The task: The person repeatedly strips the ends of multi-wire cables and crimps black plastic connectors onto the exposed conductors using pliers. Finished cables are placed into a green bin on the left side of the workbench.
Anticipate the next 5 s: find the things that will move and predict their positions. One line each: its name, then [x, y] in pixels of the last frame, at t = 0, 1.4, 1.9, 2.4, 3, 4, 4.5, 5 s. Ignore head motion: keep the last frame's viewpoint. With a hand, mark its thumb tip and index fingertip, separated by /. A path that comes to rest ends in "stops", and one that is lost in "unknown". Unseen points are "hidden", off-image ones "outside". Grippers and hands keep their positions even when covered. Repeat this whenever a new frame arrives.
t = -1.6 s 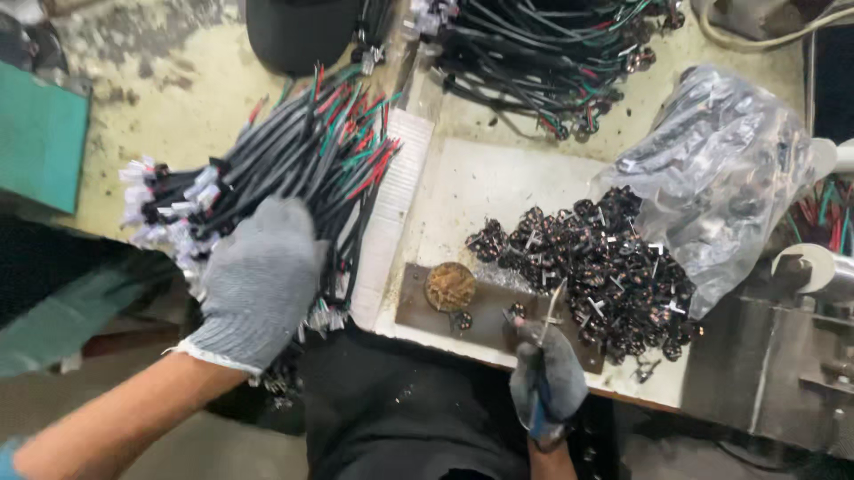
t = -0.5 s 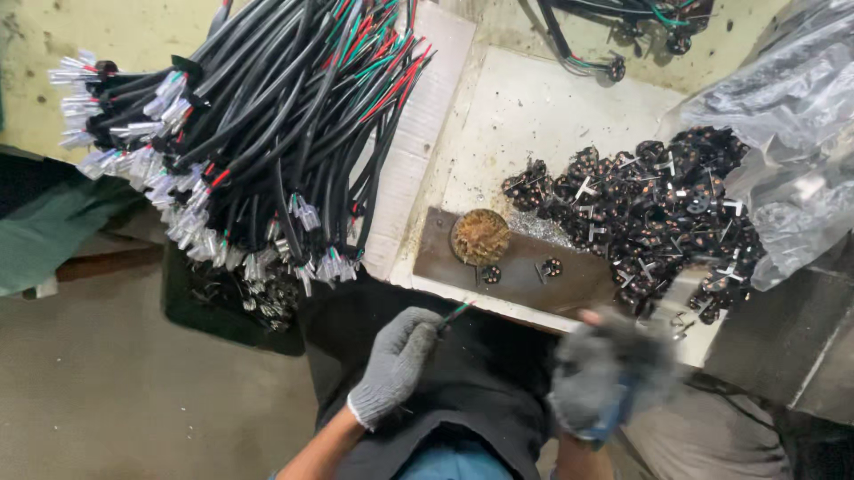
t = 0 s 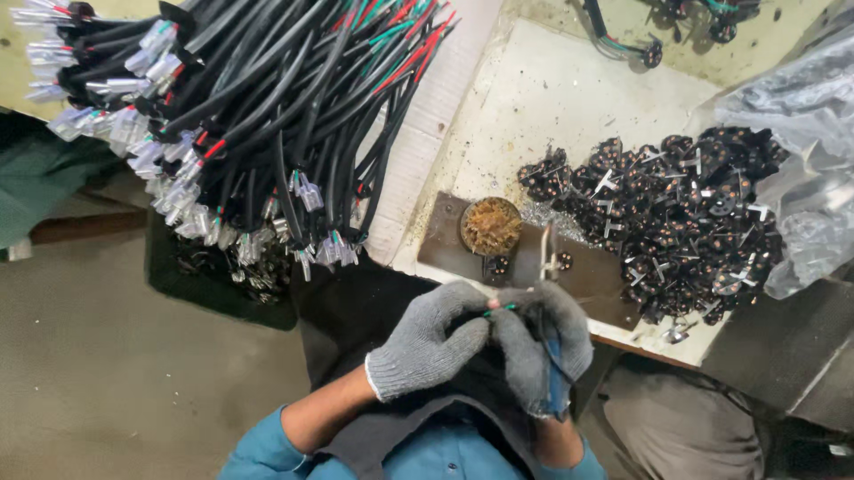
blue-handled soldering iron: [550, 327] [568, 329] [561, 320] [557, 314] [533, 353] [526, 306] [566, 346] [534, 362]
black multi-wire cable: [470, 316] [495, 316] [494, 307] [490, 304] [472, 296] [444, 272] [470, 288] [470, 288]
round black connector: [498, 265] [498, 265] [498, 265] [498, 265] [498, 265] [495, 269] [480, 271] [480, 271]
left hand: [484, 324]/[489, 306] [494, 326]/[497, 305] [494, 328]/[489, 312] [488, 314]/[489, 301] [469, 296]/[464, 288] [456, 275]/[443, 277] [480, 298]/[464, 290] [483, 302]/[465, 295]
right hand: [505, 316]/[547, 284] [520, 318]/[575, 294] [513, 314]/[555, 283] [508, 312]/[557, 280] [489, 337]/[499, 333] [503, 281]/[514, 274] [560, 336]/[556, 314] [521, 343]/[526, 327]

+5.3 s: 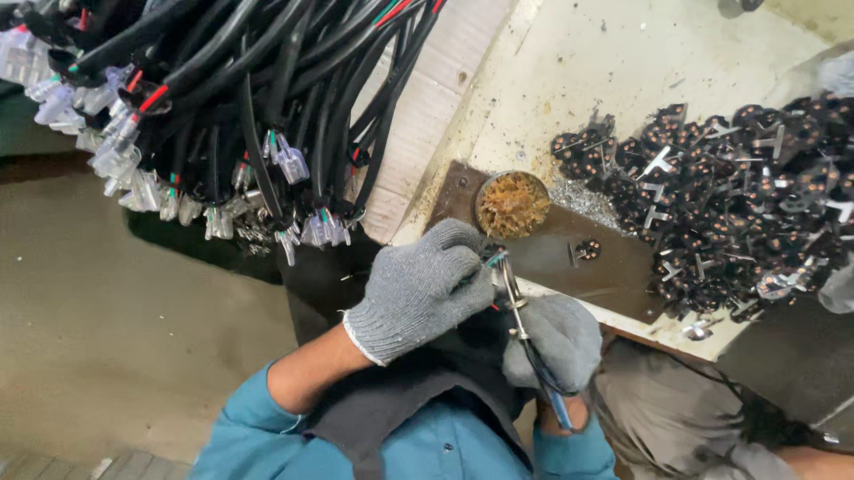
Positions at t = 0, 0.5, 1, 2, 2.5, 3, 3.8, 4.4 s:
blue-handled soldering iron: [530, 344] [525, 340] [569, 338] [547, 337] [553, 332] [635, 329] [584, 318] [634, 326]
left hand: [493, 285]/[474, 276] [497, 281]/[477, 272] [495, 282]/[474, 275] [494, 283]/[471, 272] [494, 278]/[473, 270] [495, 267]/[472, 265] stops
right hand: [533, 317]/[533, 308] [517, 317]/[516, 306] [551, 307]/[552, 300] [541, 306]/[532, 296] [541, 307]/[541, 294] [600, 316]/[622, 313] [560, 299]/[562, 277] [598, 316]/[615, 313]

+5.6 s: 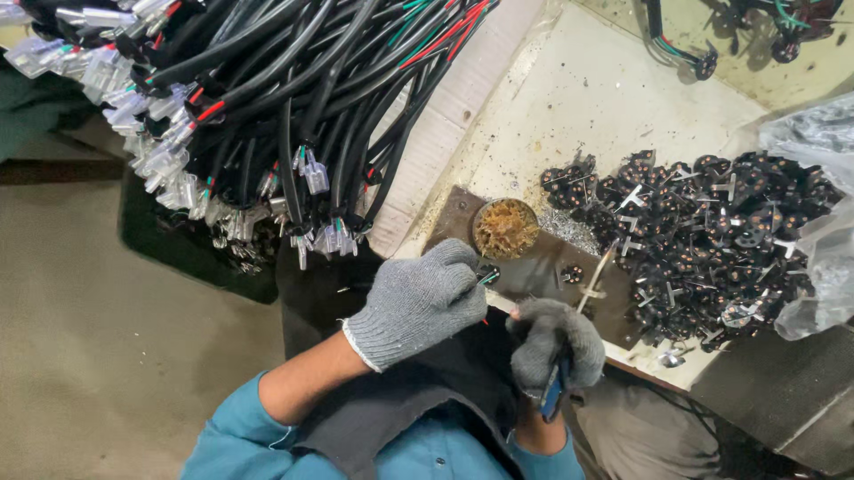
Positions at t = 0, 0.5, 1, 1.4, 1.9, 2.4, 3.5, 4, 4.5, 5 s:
blue-handled soldering iron: [574, 331] [582, 328] [572, 330] [605, 412] [526, 337] [562, 348] [574, 327] [522, 325] stops
black multi-wire cable: [475, 281] [476, 280] [475, 274] [473, 277] [468, 297] [485, 321] [443, 289] [476, 292] [476, 282] [471, 286]
round black connector: [488, 275] [490, 272] [492, 264] [489, 266] [487, 278] [501, 306] [473, 290] [492, 293] [486, 280] [486, 277]
left hand: [484, 298]/[468, 290] [486, 293]/[468, 288] [487, 286]/[469, 279] [483, 285]/[464, 278] [474, 329]/[481, 305] [487, 346]/[484, 327] [471, 298]/[454, 287] [473, 295]/[470, 288] [477, 294]/[472, 277] [482, 298]/[467, 287]
right hand: [541, 318]/[552, 302] [547, 342]/[585, 314] [530, 313]/[568, 302] [563, 379]/[617, 377] [509, 330]/[534, 311] [512, 330]/[569, 312] [518, 303]/[549, 301] [471, 302]/[501, 285] [486, 292]/[511, 287] [499, 297]/[536, 292]

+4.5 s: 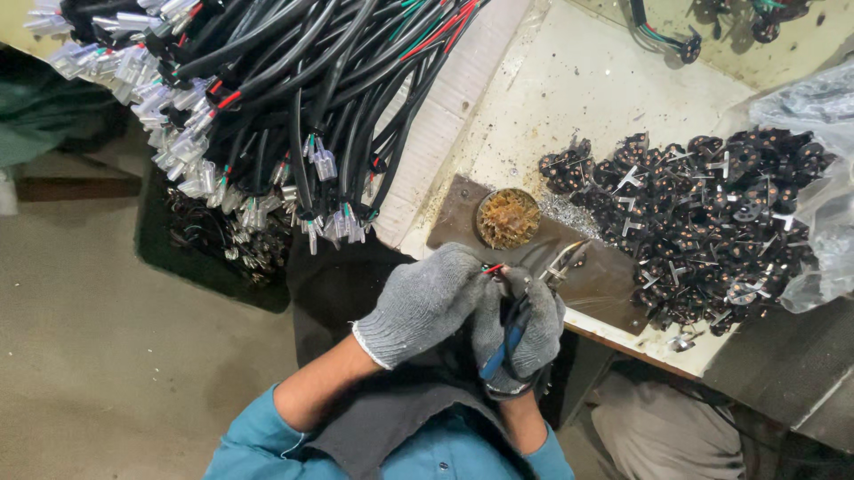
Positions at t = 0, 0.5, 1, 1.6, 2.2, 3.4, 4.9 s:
blue-handled soldering iron: [527, 309] [530, 311] [562, 351] [532, 354] [521, 352] [543, 352] [594, 337]
left hand: [483, 286]/[477, 269] [487, 288]/[472, 278] [493, 288]/[476, 274] [494, 287]/[472, 279] [498, 287]/[474, 275] [502, 295]/[484, 279] [499, 279]/[478, 268]
right hand: [491, 284]/[515, 277] [504, 288]/[540, 281] [541, 330]/[542, 314] [525, 333]/[527, 319] [514, 333]/[517, 321] [526, 335]/[530, 319] [600, 340]/[594, 311]

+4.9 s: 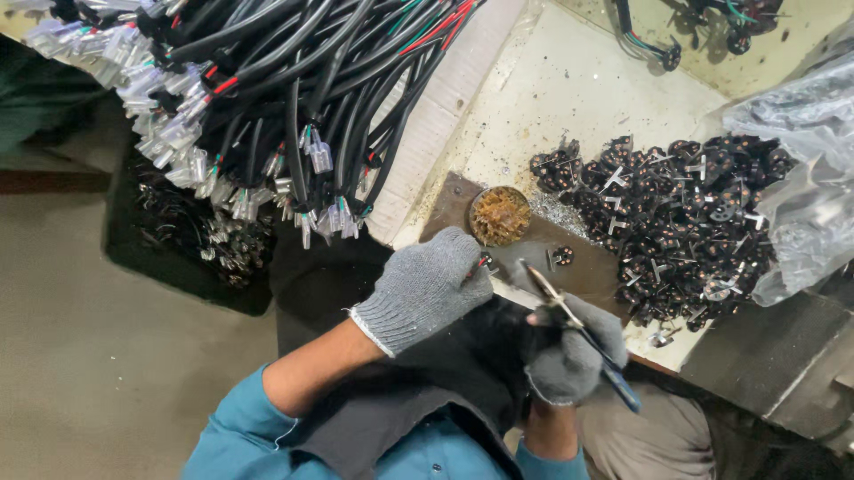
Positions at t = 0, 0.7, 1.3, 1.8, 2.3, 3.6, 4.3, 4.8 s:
blue-handled soldering iron: [579, 333] [568, 298] [617, 297] [564, 306] [576, 331] [554, 294] [550, 298] [545, 281]
black multi-wire cable: [472, 269] [477, 267] [448, 257] [446, 264] [445, 270] [437, 275] [393, 314] hidden
round black connector: [484, 259] [487, 259] [463, 245] [461, 253] [463, 258] [464, 262] [427, 263] hidden
round black connector: [562, 255] [555, 260] [508, 264] stops
round black connector: hidden hidden hidden hidden [589, 280] [595, 259] stops
left hand: [487, 277]/[467, 266] [486, 273]/[467, 265] [462, 261]/[441, 256] [462, 272]/[440, 263] [464, 277]/[439, 271] [463, 277]/[457, 210] [383, 326]/[416, 292] [605, 47]/outside
right hand: [586, 336]/[579, 308] [543, 273]/[562, 262] [592, 257]/[602, 252] [537, 275]/[556, 264] [553, 294]/[565, 285] [529, 276]/[539, 262] [532, 272]/[540, 260] [539, 265]/[548, 248]

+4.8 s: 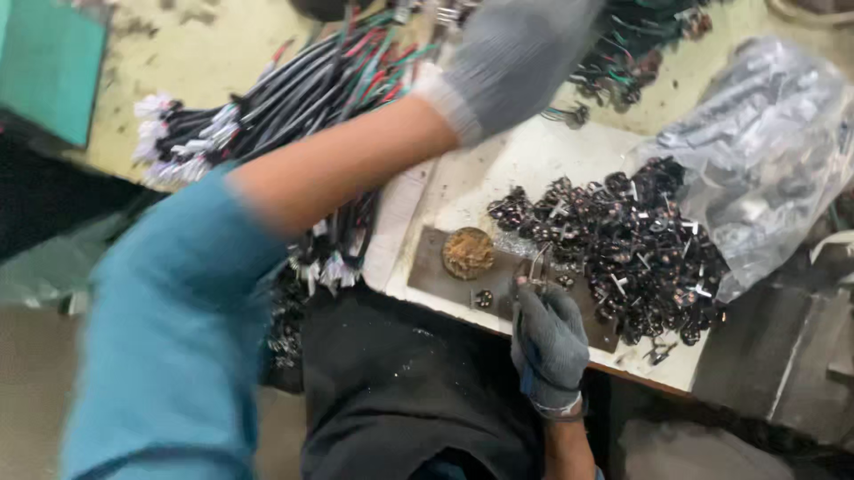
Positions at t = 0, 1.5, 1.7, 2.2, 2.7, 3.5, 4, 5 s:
blue-handled soldering iron: [528, 313] [544, 369] [617, 368] [563, 366] [547, 358] [558, 364] [554, 358] [511, 345]
black multi-wire cable: hidden [450, 365] [485, 365] [490, 360] [480, 368] [476, 360] [481, 355] [436, 297]
left hand: [508, 123]/[512, 66] [445, 382]/[449, 360] [474, 371]/[475, 362] [487, 361]/[485, 367] [473, 353]/[473, 357] [466, 369]/[469, 376] [473, 356]/[477, 340] [452, 294]/[444, 292]
right hand: [523, 300]/[523, 282] [504, 363]/[532, 333] [552, 355]/[563, 342] [513, 370]/[557, 332] [508, 367]/[541, 327] [510, 361]/[552, 327] [507, 355]/[547, 322] [496, 319]/[502, 309]

